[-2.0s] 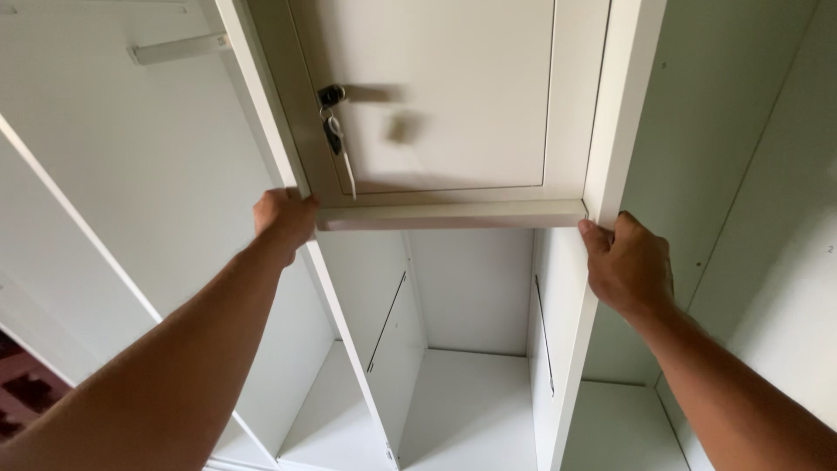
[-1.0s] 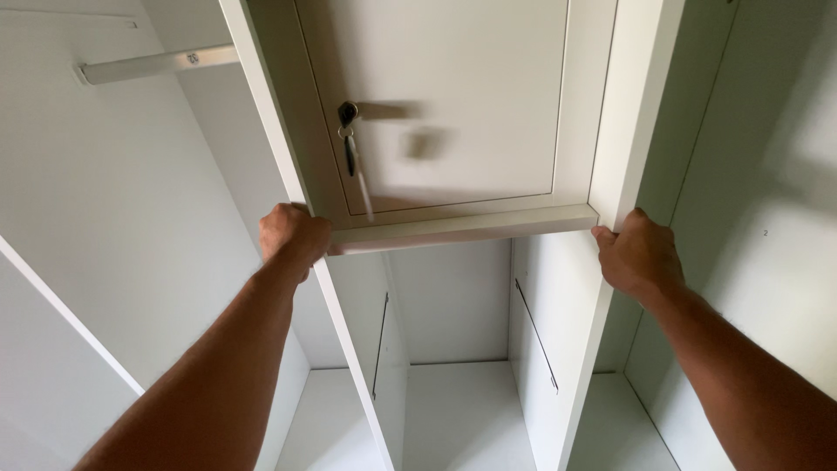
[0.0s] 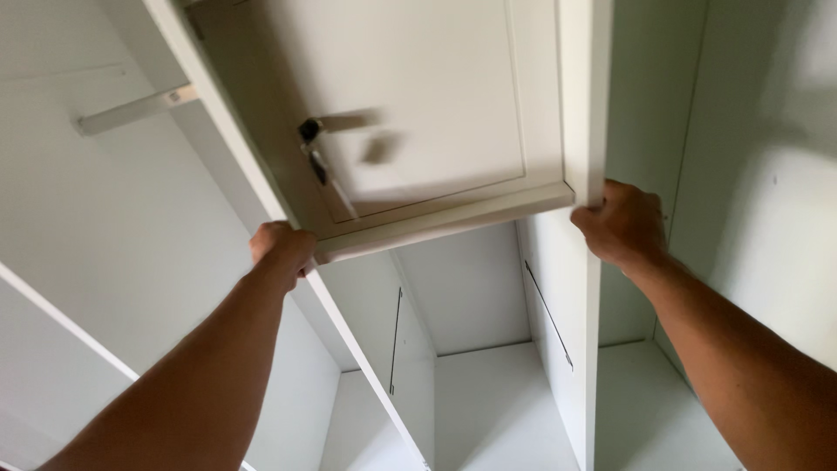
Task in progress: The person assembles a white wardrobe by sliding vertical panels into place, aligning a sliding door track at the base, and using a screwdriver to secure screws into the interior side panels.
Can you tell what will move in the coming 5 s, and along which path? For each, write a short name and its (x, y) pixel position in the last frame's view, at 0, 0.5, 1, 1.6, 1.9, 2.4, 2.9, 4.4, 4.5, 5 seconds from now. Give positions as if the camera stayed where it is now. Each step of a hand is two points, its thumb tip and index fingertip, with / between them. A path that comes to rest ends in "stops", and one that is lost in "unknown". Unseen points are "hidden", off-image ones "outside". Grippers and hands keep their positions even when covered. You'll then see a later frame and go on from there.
left hand: (301, 246)/(301, 246) (445, 265)/(399, 266) (574, 200)/(527, 210) (569, 192)/(551, 212) (564, 198)/(548, 211) (559, 202)/(548, 216) (556, 208)/(545, 224) outside outside outside
right hand: (579, 215)/(583, 212) (544, 241)/(554, 237) (559, 240)/(562, 233) (567, 231)/(563, 225) (559, 231)/(559, 224) (552, 231)/(555, 228) (547, 240)/(552, 235) outside outside outside

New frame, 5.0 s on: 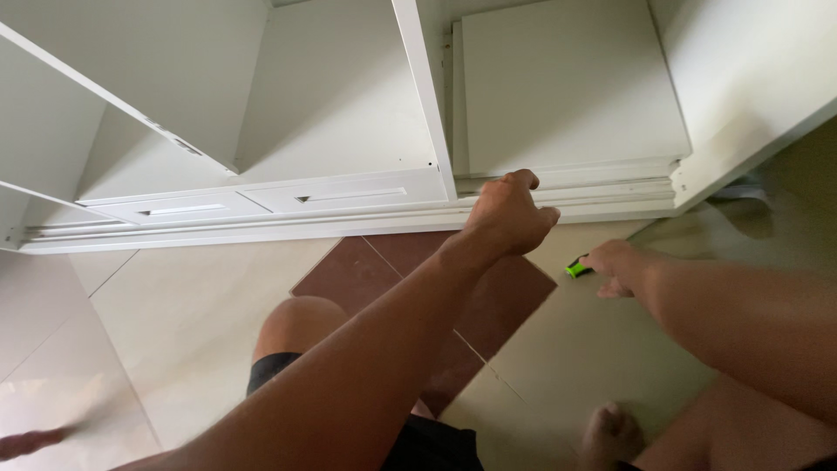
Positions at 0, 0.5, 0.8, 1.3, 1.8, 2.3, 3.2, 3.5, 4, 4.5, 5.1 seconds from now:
green and black screwdriver: (585, 263) (594, 253) (575, 112) (500, 104) (489, 118) (485, 127) (467, 131) (469, 139) (459, 117) (467, 117) (468, 130)
left hand: (549, 217)/(526, 186) (536, 204)/(516, 208) (519, 186)/(507, 194) (529, 188)/(519, 190) (522, 189)/(509, 194) (510, 192)/(500, 198) (500, 180)/(496, 186) (495, 170)/(497, 176) (464, 122)/(483, 122) (458, 114)/(468, 107) (479, 135)/(484, 130)
right hand: (580, 264)/(589, 260) (583, 244)/(589, 246) (585, 105)/(589, 114) (500, 87)/(507, 83) (498, 104)/(490, 99) (494, 112)/(486, 107) (470, 120)/(482, 111) (478, 121)/(473, 114) (469, 93)/(468, 87) (472, 95)/(499, 94) (473, 105)/(470, 95)

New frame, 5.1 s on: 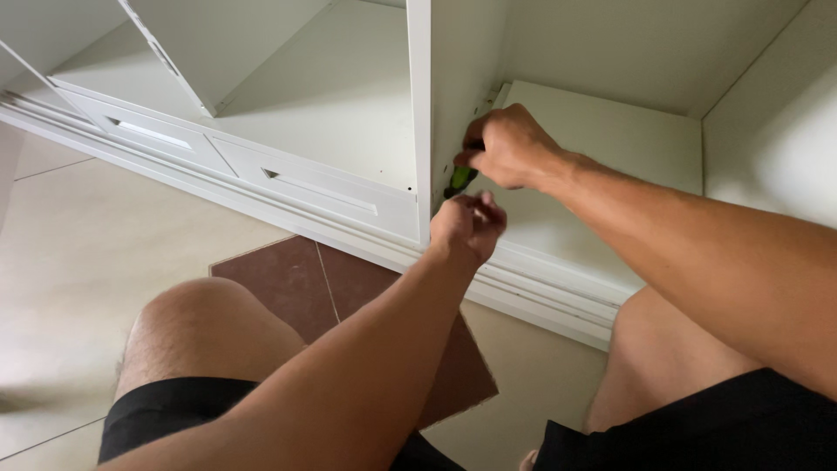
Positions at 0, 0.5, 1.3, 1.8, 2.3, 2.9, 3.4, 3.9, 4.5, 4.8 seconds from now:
green and black screwdriver: (455, 187) (472, 189) (463, 189) (465, 191) (472, 195) (469, 194) (492, 177) (543, 139) (584, 73) (569, 57)
left hand: (468, 198)/(475, 196) (430, 246)/(437, 249) (435, 256)/(440, 257) (438, 257)/(442, 258) (444, 256)/(447, 258) (446, 255)/(448, 255) (439, 228)/(450, 243) (438, 232)/(458, 236) (465, 125)/(468, 152) (521, 188)/(528, 190)
right hand: (465, 162)/(468, 152) (471, 151)/(481, 156) (476, 168)/(482, 148) (472, 172)/(480, 154) (461, 174)/(481, 149) (469, 188)/(473, 162) (519, 171)/(505, 149) (574, 123)/(571, 108) (595, 59)/(601, 47) (583, 45)/(607, 45)

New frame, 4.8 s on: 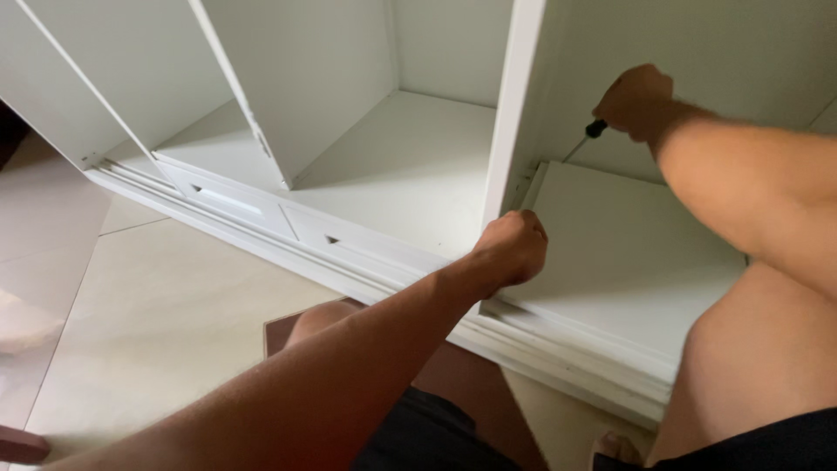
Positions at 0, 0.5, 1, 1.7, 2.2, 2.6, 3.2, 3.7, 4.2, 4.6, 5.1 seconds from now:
left hand: (526, 249)/(535, 250) (556, 269)/(534, 281) (555, 292)/(526, 292) (546, 311)/(529, 305) (552, 313)/(529, 304) (549, 314)/(530, 300) stops
right hand: (609, 119)/(634, 120) (604, 119)/(628, 103) (602, 122)/(625, 105) (604, 131)/(612, 107) (603, 127)/(611, 105) (604, 128)/(613, 106) (604, 130)/(613, 109) (593, 130)/(594, 105) (590, 125)/(603, 109) stops

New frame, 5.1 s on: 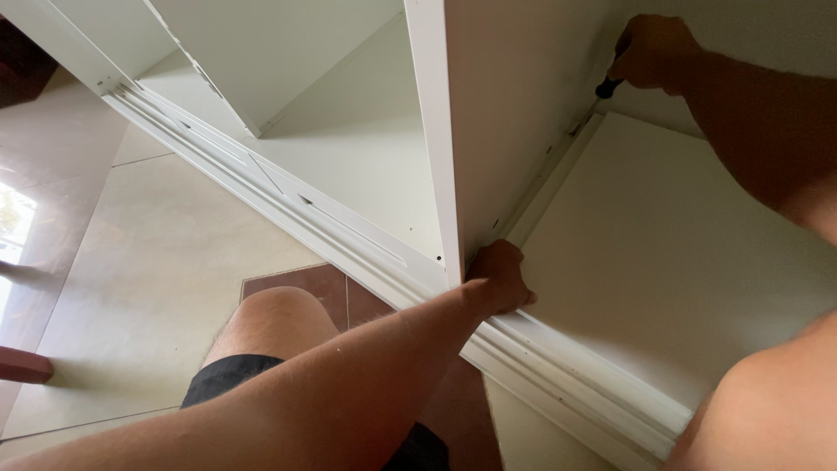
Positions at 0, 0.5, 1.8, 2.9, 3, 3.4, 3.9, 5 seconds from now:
green and black screwdriver: (605, 89) (606, 90) (601, 93) (610, 98) (610, 98) (607, 96) (611, 96) (635, 77)
left hand: (535, 300)/(516, 273) (536, 302)/(519, 270) (532, 308)/(515, 279) (532, 304)/(516, 266) (532, 304)/(514, 267) (529, 303)/(513, 264) (530, 303)/(513, 273) (529, 279)/(509, 247)
right hand: (609, 74)/(625, 49) (611, 76)/(625, 51) (613, 65)/(627, 36) (609, 82)/(641, 84) (610, 82)/(636, 69) (607, 88)/(638, 42) (599, 77)/(637, 65) (666, 58)/(670, 31)

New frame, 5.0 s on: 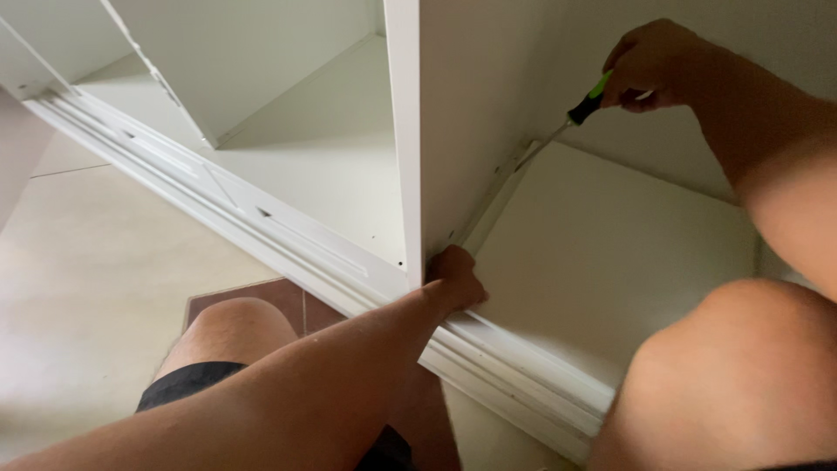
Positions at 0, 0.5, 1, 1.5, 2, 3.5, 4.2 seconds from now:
green and black screwdriver: (578, 114) (578, 154) (590, 172) (602, 164) outside outside outside
left hand: (492, 294)/(473, 265) (530, 220)/(516, 236) (487, 259)/(484, 286) (492, 272)/(509, 277) (521, 190)/(544, 191) (548, 123)/(564, 147) (548, 128)/(565, 149)
right hand: (602, 99)/(604, 78) (618, 133)/(607, 118) (627, 151)/(622, 143) (631, 138)/(639, 138) outside outside outside

